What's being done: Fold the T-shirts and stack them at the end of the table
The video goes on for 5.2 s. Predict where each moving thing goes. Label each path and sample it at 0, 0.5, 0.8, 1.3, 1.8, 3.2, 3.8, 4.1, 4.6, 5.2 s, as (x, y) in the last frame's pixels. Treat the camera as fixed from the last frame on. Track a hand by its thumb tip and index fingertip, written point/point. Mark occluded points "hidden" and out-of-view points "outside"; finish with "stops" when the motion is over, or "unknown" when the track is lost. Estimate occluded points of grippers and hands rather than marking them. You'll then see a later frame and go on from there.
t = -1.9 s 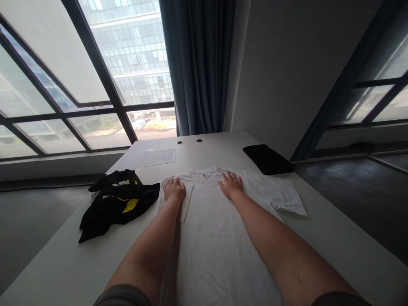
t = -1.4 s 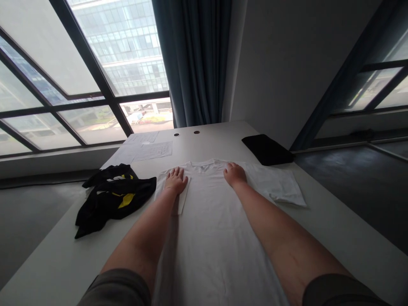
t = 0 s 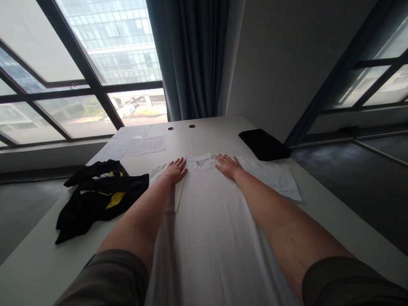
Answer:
white T-shirt: (207, 223) (209, 219) (207, 219) (207, 219) (207, 218) (207, 221) (208, 225) (209, 223) (209, 231) (210, 226)
left hand: (187, 169)/(186, 160) (192, 166)/(188, 158) (192, 166)/(188, 158) (190, 165)/(188, 157) (189, 165)/(188, 157) (167, 172)/(164, 166) (166, 172)/(162, 166) (172, 183)/(171, 174) (175, 217)/(174, 202) (176, 217)/(175, 201)
right hand: (216, 165)/(216, 157) (210, 162)/(211, 154) (206, 162)/(209, 154) (191, 168)/(192, 160) (201, 164)/(203, 157) (211, 163)/(213, 156) (226, 165)/(231, 158) stops

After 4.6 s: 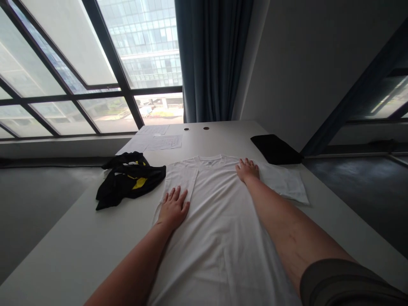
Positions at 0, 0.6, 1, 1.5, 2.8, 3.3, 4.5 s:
right hand: (237, 165)/(241, 160) (237, 165)/(240, 160) (237, 168)/(235, 169) (250, 224)/(243, 208) (214, 193)/(216, 181) (227, 177)/(232, 170) (283, 183)/(290, 178)

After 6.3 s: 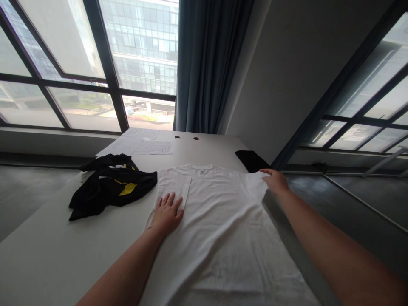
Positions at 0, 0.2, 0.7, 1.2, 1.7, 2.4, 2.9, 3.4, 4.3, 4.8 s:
white T-shirt: (210, 225) (209, 225) (207, 223) (206, 224) (206, 230) (204, 224) (207, 215) (207, 208) stops

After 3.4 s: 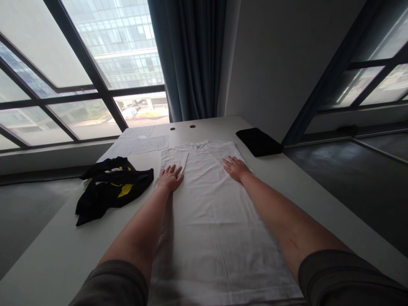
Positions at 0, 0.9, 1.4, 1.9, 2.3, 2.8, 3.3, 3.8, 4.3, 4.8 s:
white T-shirt: (208, 197) (208, 197) (206, 198) (205, 203) (207, 209) (206, 213) (208, 217) (210, 217) stops
left hand: (183, 175)/(181, 167) (179, 176)/(178, 170) (163, 223)/(163, 207) (156, 249)/(162, 228) (158, 255)/(164, 237) (205, 254)/(200, 229) (207, 295)/(203, 255) (204, 296)/(201, 257) (236, 304)/(234, 264) (182, 305)/(185, 271)
right hand: (224, 167)/(223, 160) (245, 192)/(241, 182) (246, 191)/(241, 182) (261, 230)/(253, 213) (266, 240)/(261, 223) (212, 254)/(210, 230) (227, 282)/(223, 247) (277, 272)/(276, 244) (289, 274)/(283, 250) (288, 274)/(282, 251)

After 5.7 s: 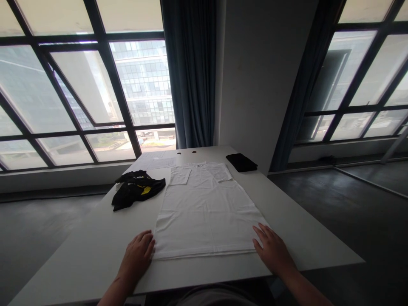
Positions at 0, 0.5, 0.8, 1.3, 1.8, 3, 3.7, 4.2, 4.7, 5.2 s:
white T-shirt: (204, 206) (205, 204) (205, 204) (204, 204) (205, 205) (191, 202) (194, 195) (198, 196) (211, 195) (214, 193)
left hand: (152, 241)/(154, 239) (154, 240)/(154, 242) (155, 240)/(156, 238) (154, 239)/(156, 241) (149, 249)/(156, 239) (151, 245)/(150, 247) (150, 243)/(150, 247) (153, 242)/(155, 239) (181, 241)/(186, 229) (192, 239)/(195, 228)
right hand: (255, 239)/(253, 227) (255, 238)/(254, 227) (255, 239)/(254, 227) (256, 239)/(254, 228) (256, 240)/(253, 228) (187, 186)/(187, 188) (170, 176)/(172, 175) (176, 168)/(176, 168) (191, 167)/(191, 168) (193, 172)/(193, 170)

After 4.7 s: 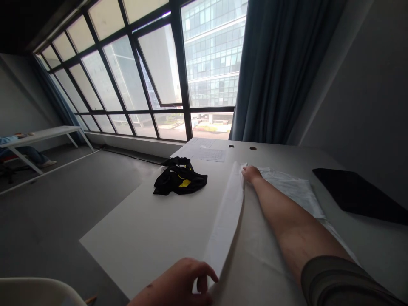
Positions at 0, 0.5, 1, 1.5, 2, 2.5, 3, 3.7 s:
white T-shirt: (271, 234) (276, 230) (275, 229) (269, 219) (268, 221) (269, 235) (270, 243) (275, 248)
left hand: (205, 303)/(216, 285) (223, 304)/(232, 287) (220, 281)/(227, 249) (212, 280)/(220, 248) (209, 279)/(221, 249) (208, 277)/(222, 255) (206, 271)/(220, 253) (210, 267)/(219, 255)
right hand: (244, 171)/(243, 171) (245, 178)/(246, 174) (229, 178)/(233, 172) (229, 171)/(233, 166) (229, 190)/(231, 181) (279, 257)/(272, 237) (360, 280)/(348, 259) (375, 285)/(353, 269)

